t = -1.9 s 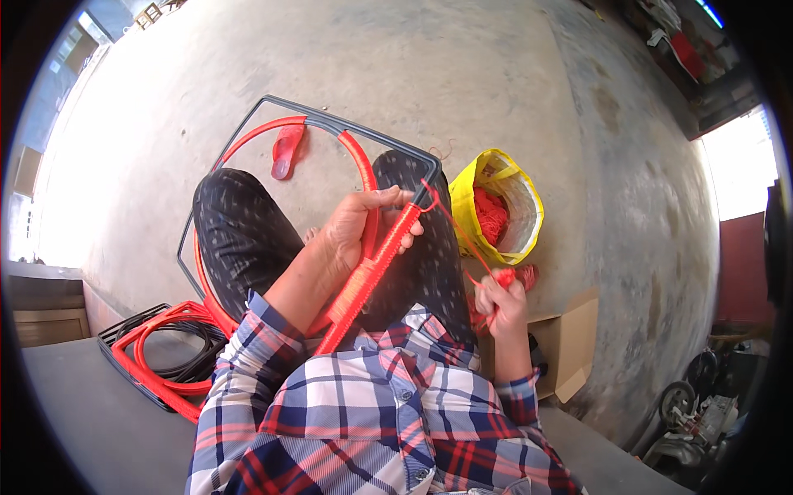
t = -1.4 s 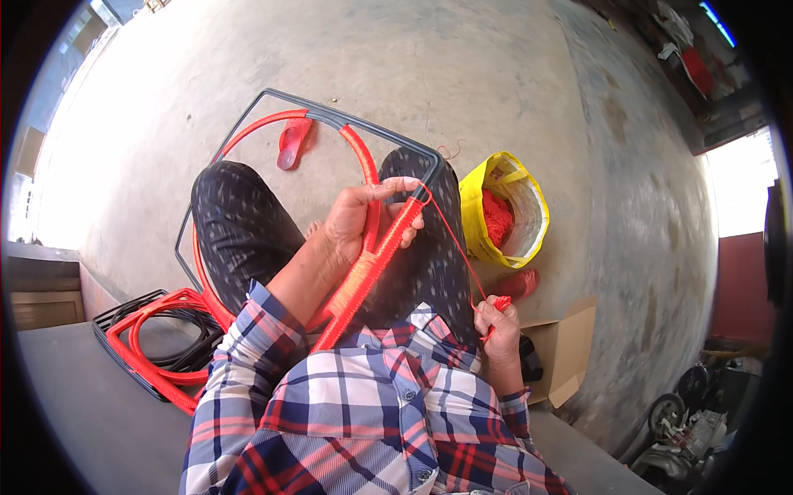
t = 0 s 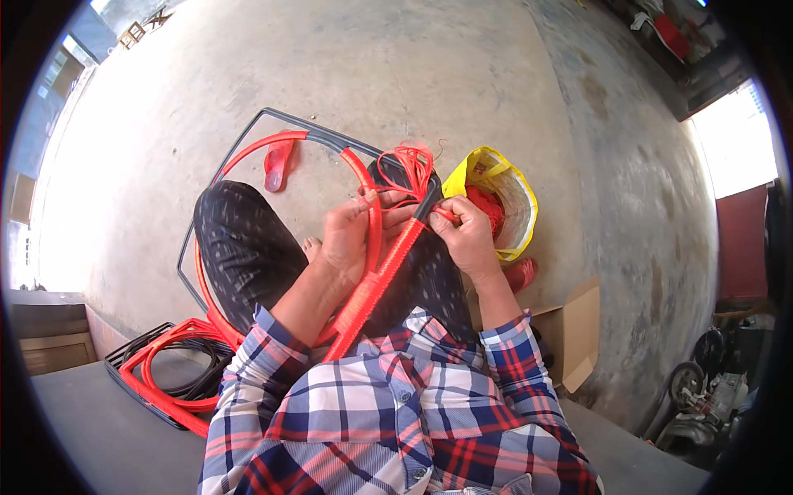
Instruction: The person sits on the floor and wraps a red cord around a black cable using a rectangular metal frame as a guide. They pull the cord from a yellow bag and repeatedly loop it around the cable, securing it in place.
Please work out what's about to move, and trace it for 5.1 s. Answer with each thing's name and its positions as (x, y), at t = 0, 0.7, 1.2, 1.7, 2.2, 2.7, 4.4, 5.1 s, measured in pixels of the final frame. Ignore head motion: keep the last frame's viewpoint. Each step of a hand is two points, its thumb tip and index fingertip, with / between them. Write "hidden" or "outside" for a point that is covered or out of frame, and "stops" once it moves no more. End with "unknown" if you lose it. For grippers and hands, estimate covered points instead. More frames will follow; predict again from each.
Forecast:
small bundle of red cord: (416, 179) (500, 255) (486, 304) (446, 254) (435, 216) (535, 286) (459, 193) hidden
left hand: (370, 192)/(405, 195) (397, 209)/(412, 216) (392, 205)/(408, 215) (374, 191)/(408, 215) (382, 193)/(415, 217) (376, 190)/(406, 213) (358, 195)/(380, 194) (372, 194)/(414, 201)
right hand: (431, 219)/(437, 218) (508, 214)/(501, 210) (500, 287)/(504, 275) (437, 248)/(424, 221) (425, 193)/(422, 176) (583, 260)/(574, 274) (461, 196)/(455, 184) (433, 213)/(423, 200)

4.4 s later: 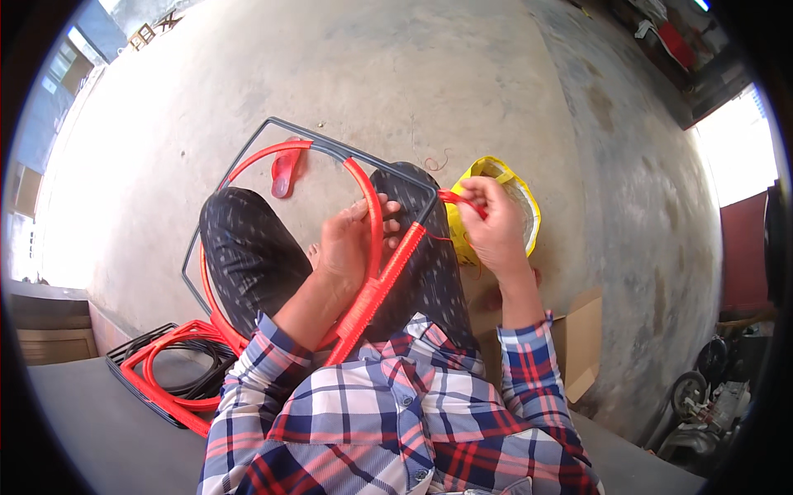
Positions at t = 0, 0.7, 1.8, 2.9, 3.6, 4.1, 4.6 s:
black metal frame with red-wrapped ring: (313, 241) (323, 237) (331, 209) (318, 229) (318, 238) stops
small bundle of red cord: (463, 203) hidden (430, 245) (469, 252) (460, 188) (431, 186) (466, 234)
left hand: (365, 203)/(387, 203) (379, 202)/(420, 210) (354, 192)/(385, 209) (364, 202)/(399, 217) (362, 200)/(386, 194) (372, 200)/(410, 203) (398, 212)/(424, 222)
right hand: (465, 206)/(460, 194) (437, 222)/(428, 209) (430, 257)/(426, 255) (474, 257)/(467, 262) (480, 200)/(483, 199) (460, 211)/(464, 199) (497, 247)/(503, 245)

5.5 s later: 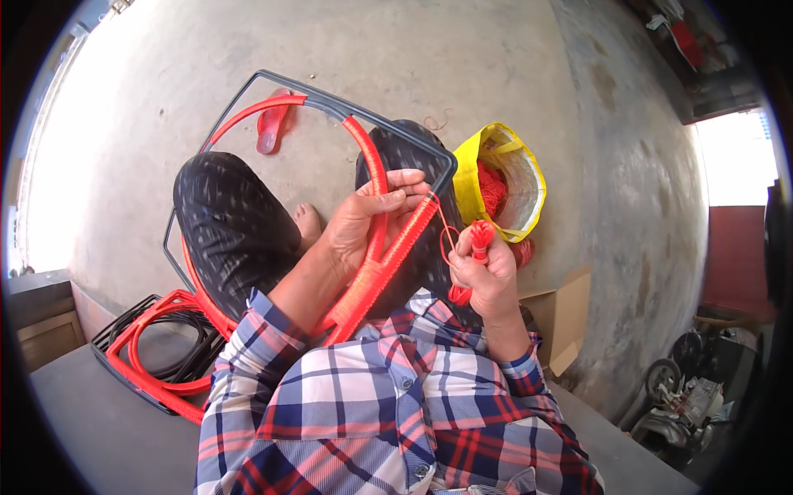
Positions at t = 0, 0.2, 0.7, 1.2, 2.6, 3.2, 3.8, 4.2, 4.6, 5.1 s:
black metal frame with red-wrapped ring: (312, 207) (312, 208) (310, 212) (308, 208) (294, 212) (305, 207) stops
small bundle of red cord: (473, 257) (473, 258) (452, 274) (495, 258) (507, 299) (417, 176) (434, 150) (482, 213) (555, 356) (442, 252)
left hand: (403, 190)/(418, 176) (398, 182)/(412, 178) (394, 175)/(396, 197) (400, 173)/(413, 191) (388, 178)/(393, 179) (370, 170)/(383, 155) (377, 162)/(415, 174) (401, 186)/(419, 193) (401, 192)/(406, 188) (401, 186)/(406, 189)
right hand: (456, 260)/(464, 255) (453, 263)/(459, 258) (432, 281)/(438, 281) (500, 241)/(493, 225) (511, 276)/(509, 278) (430, 167)/(418, 151) (428, 189)/(428, 179) (532, 229)/(524, 233) (609, 356)/(597, 346) (446, 238)/(443, 222)

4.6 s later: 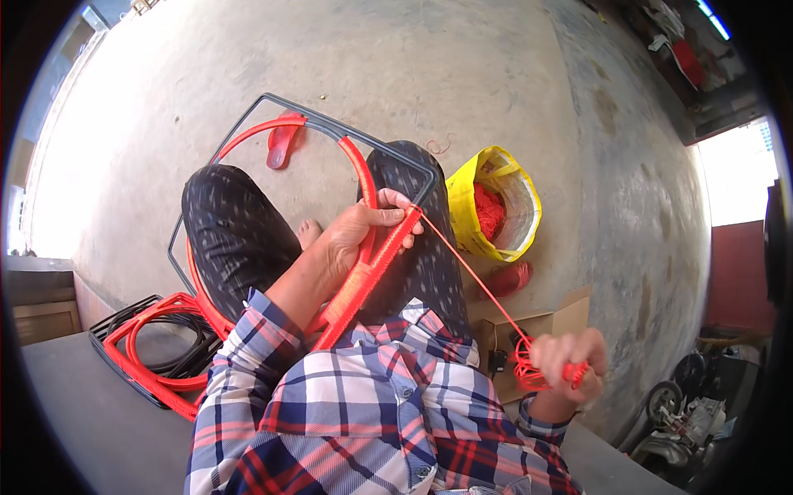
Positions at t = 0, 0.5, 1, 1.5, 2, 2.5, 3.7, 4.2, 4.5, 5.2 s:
small bundle of red cord: (548, 369) (440, 268) (442, 199) (522, 329) (506, 270) (440, 186) (604, 337) (437, 224) (435, 215) (562, 299)
left hand: (402, 209)/(407, 205) (402, 202)/(407, 205) (406, 202)/(413, 205) (392, 194)/(402, 199) (385, 186)/(406, 196) (372, 185)/(399, 176) (393, 198)/(407, 201) (394, 218)/(405, 216) (401, 218)/(410, 213) (393, 209)/(404, 208)
right hand: (603, 368)/(590, 359) (444, 255)/(442, 239) (443, 179)/(447, 163) (549, 299)/(541, 299) (514, 240)/(511, 239) (443, 175)/(444, 166) (648, 332)/(640, 324) (433, 223)/(431, 192) (423, 194)/(418, 176) (599, 281)/(593, 273)

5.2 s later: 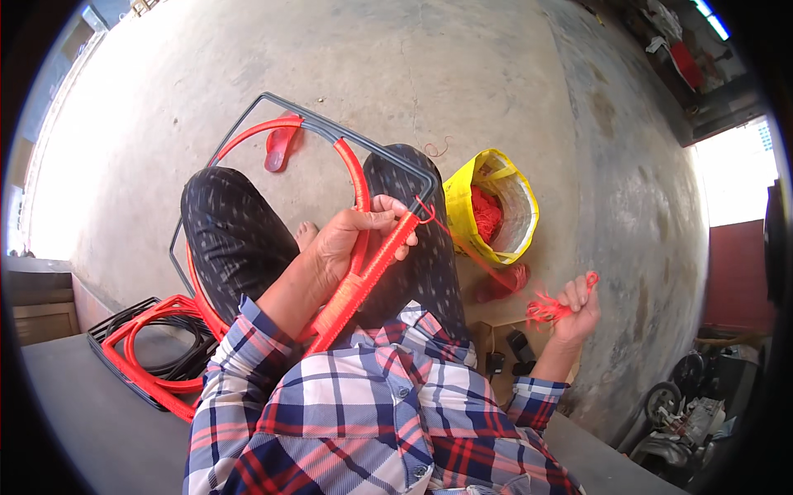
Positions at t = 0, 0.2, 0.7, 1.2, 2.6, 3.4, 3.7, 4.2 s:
small bundle of red cord: (560, 302) (528, 277) (461, 272) (476, 195) (480, 240) (444, 275) (427, 214) (455, 249)
left hand: (392, 211)/(402, 210) (394, 207)/(405, 209) (390, 210)/(407, 204) (365, 192)/(385, 189) (393, 210)/(417, 214) (381, 194)/(411, 211) (383, 199)/(416, 216) (385, 198)/(416, 215)
right hand: (597, 283)/(591, 276) (555, 261)/(552, 248) (450, 260)/(455, 274) (478, 204)/(476, 191) (471, 235)/(469, 232) (441, 258)/(434, 225) (422, 200)/(418, 177) (476, 259)/(470, 248)

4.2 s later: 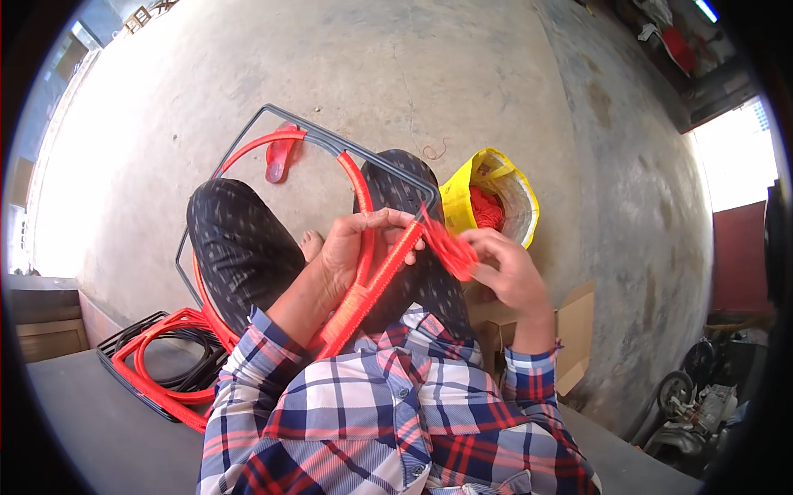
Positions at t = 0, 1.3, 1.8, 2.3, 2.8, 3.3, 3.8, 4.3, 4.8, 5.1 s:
black metal frame with red-wrapped ring: (309, 231) (300, 232) (292, 230) (299, 224) (304, 230) (309, 232) (295, 207) (385, 148) (389, 182) (407, 187)
small bundle of red cord: (454, 251) (496, 251) (436, 169) (419, 161) (477, 261) (454, 268) (532, 278) (549, 291) (565, 280) (596, 294)
left hand: (381, 206)/(413, 220) (374, 196)/(401, 201) (351, 189)/(385, 171) (369, 189)/(407, 183) (395, 216)/(417, 211) (398, 217)/(413, 220) (358, 198)/(355, 204) (418, 155)/(413, 158) (416, 180)/(405, 178) (442, 216)/(444, 184)
right hand: (474, 260)/(468, 250) (492, 228)/(487, 224) (443, 161)/(449, 142) (466, 199)/(468, 199) (486, 223)/(481, 221) (455, 255)/(457, 247) (568, 256)/(564, 244) (585, 277)/(576, 254) (598, 269)/(580, 261) (614, 309)/(590, 284)

